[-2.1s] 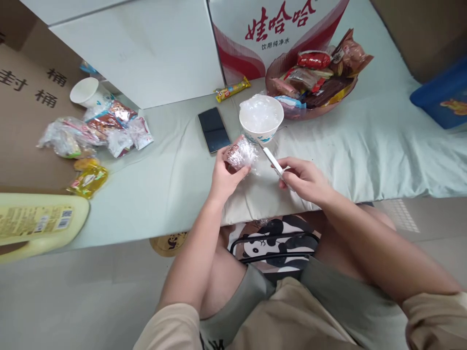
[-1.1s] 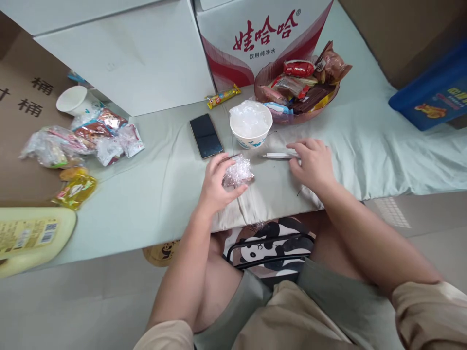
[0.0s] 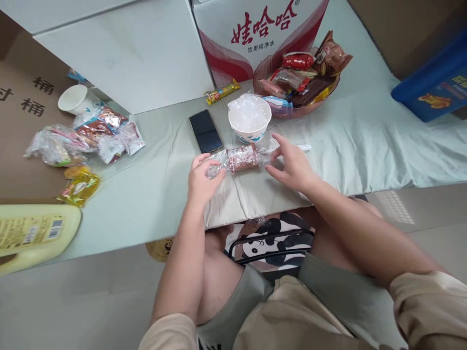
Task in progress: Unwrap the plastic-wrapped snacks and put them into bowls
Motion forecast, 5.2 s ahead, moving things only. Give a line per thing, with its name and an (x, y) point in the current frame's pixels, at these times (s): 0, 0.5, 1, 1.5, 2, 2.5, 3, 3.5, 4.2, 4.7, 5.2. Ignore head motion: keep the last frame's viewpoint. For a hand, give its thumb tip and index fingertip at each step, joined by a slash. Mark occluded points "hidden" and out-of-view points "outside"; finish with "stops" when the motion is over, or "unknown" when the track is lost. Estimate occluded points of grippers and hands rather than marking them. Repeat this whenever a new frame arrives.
brown snack packet: (242, 158) (242, 160) (251, 170) (254, 175) (264, 156) (297, 61) stops
clear plastic wrap: (235, 159) (231, 164) (235, 176) (241, 190) (245, 197) (252, 191) (245, 190) (240, 189) (240, 190) (236, 183) (238, 189)
left hand: (222, 170)/(218, 166) (221, 176)/(216, 161) (226, 184)/(232, 178) (220, 186)/(225, 183) (214, 168)/(213, 175) (218, 166)/(217, 173) (240, 189)/(237, 173) (225, 202)/(222, 173) (225, 203)/(222, 173) (211, 185)/(213, 182) (195, 166)/(194, 173)
right hand: (267, 167)/(265, 140) (274, 178)/(269, 183) (259, 191)/(266, 196) (261, 178)/(253, 164) (276, 158)/(266, 154) (304, 129)/(307, 119) (259, 186)/(249, 165) (286, 199)/(269, 173) (279, 191)/(275, 196) (264, 177)/(264, 179) (271, 173)/(267, 164)

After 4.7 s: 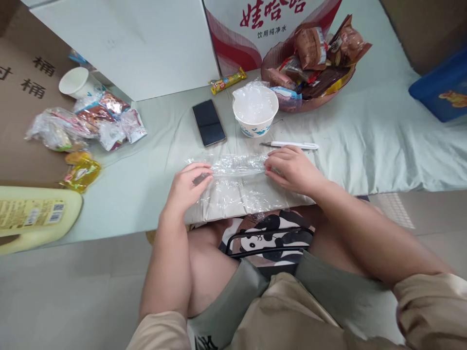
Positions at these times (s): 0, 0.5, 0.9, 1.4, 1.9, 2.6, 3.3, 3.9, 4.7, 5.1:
clear plastic wrap: (237, 177) (238, 184) (239, 179) (235, 169) (234, 177) (246, 193) (241, 166) (244, 176) stops
left hand: (211, 178)/(214, 175) (195, 157)/(195, 165) (204, 171)/(193, 158) (198, 157)/(189, 158) (203, 159)/(193, 158) (230, 189)/(227, 160) (238, 163)/(237, 160) (223, 159)/(225, 163) (236, 163)/(235, 161) (214, 166)/(223, 171)
right hand: (266, 172)/(266, 174) (273, 168)/(270, 159) (276, 168)/(276, 148) (280, 151)/(285, 138) (272, 160)/(271, 145) (256, 180)/(249, 161) (252, 162)/(253, 162) (263, 146)/(261, 144) (252, 169)/(256, 171) (273, 157)/(264, 163)

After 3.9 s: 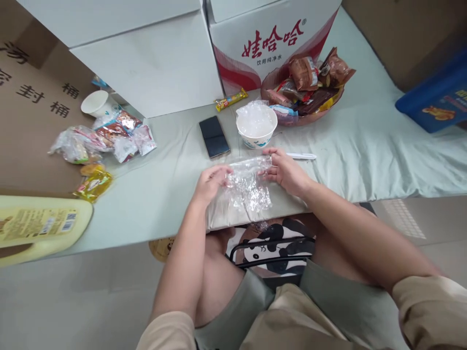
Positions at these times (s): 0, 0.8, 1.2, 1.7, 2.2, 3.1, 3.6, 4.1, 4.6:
brown snack packet: (304, 73) (304, 73) (304, 73) (304, 73) (304, 73) (304, 73) (304, 73) (373, 39) outside
clear plastic wrap: (248, 184) (247, 179) (248, 182) (249, 163) (250, 171) (260, 120) (260, 122) (300, 102) (316, 86)
paper cup with blue print: (257, 127) (257, 127) (257, 127) (257, 127) (257, 127) (266, 122) (268, 127) (306, 100) (318, 82)
pink translucent bowl of snacks: (303, 95) (303, 95) (303, 95) (303, 95) (303, 95) (331, 77) (349, 85) (390, 39) outside
left hand: (229, 168)/(230, 172) (241, 172)/(240, 170) (221, 175)/(229, 180) (231, 172)/(227, 172) (252, 171)/(255, 165) (259, 127)/(255, 133) (260, 144)/(258, 146) (292, 125)/(292, 129) (300, 116)/(305, 118)
right hand: (265, 157)/(264, 155) (256, 178)/(259, 179) (276, 166)/(267, 172) (268, 163)/(271, 162) (255, 171)/(259, 161) (296, 128)/(287, 117) (306, 124)/(301, 124) (347, 91)/(346, 90) (328, 61)/(331, 50)

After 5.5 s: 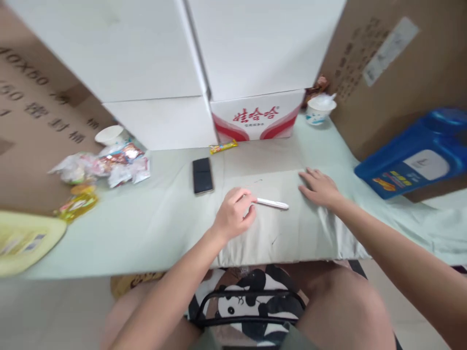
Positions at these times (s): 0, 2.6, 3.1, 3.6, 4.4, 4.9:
white craft knife: (269, 203) (269, 203) (269, 203) (269, 203) (269, 203) (260, 212)
paper cup with blue print: (112, 137) hidden (144, 91) (264, 174) (236, 181) (236, 172)
white rectangular bowl: hidden hidden (128, 113) (278, 152) (285, 173) (278, 170)
left hand: (252, 204)/(258, 204) (163, 226)/(170, 227) (184, 222)/(187, 226) (206, 214)/(208, 209) (225, 184)/(219, 183) (200, 190)/(194, 181)

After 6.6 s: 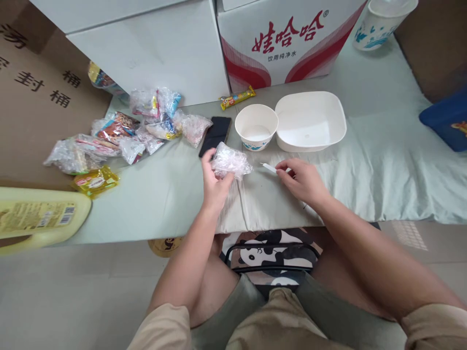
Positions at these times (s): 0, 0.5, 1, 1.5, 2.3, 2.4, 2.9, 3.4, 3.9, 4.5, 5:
white craft knife: (276, 171) (291, 181) stops
small beige snack packet: (231, 161) (241, 178) (247, 180) (248, 181) (255, 184) (261, 181) (311, 121) (301, 139) stops
clear plastic wrap: (231, 161) (235, 174) (237, 181) (240, 196) (248, 205) (240, 204) (240, 190) (243, 195) (228, 204) (245, 200) (246, 214)
left hand: (234, 173)/(221, 153) (229, 171)/(222, 169) (200, 178)/(200, 181) (231, 197)/(225, 186) (241, 181)/(235, 182) (235, 176)/(231, 178) (215, 173)/(210, 174) (217, 174)/(215, 174) (188, 193)/(194, 191) (225, 207)/(227, 186) (210, 190)/(208, 183)
right hand: (277, 172)/(274, 173) (259, 190)/(252, 180) (291, 172)/(280, 163) (272, 194)/(268, 187) (256, 202)/(254, 175) (262, 196)/(255, 172) (322, 135)/(311, 119) (287, 171)/(278, 164) (272, 198)/(250, 198) (273, 196)/(265, 182) (284, 200)/(279, 193)

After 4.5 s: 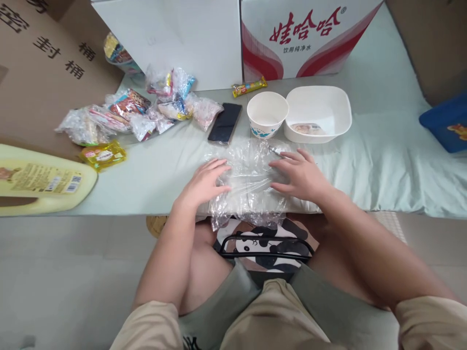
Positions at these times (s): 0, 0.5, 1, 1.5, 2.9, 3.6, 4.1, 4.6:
clear plastic wrap: (248, 183) (250, 193) (257, 184) (259, 158) (259, 173) (261, 172) (272, 100) (263, 118)
left hand: (229, 188)/(232, 170) (218, 167)/(216, 161) (225, 140)/(240, 148) (241, 158)/(240, 153) (240, 159)/(238, 161) (259, 172)/(262, 178) (248, 166)/(248, 171) (240, 173)/(242, 177)
right hand: (275, 180)/(269, 167) (288, 180)/(283, 177) (254, 181)/(260, 184) (276, 161)/(268, 154) (276, 164)/(276, 158) (263, 170)/(267, 163) (275, 116)/(279, 110) (229, 100)/(235, 99)

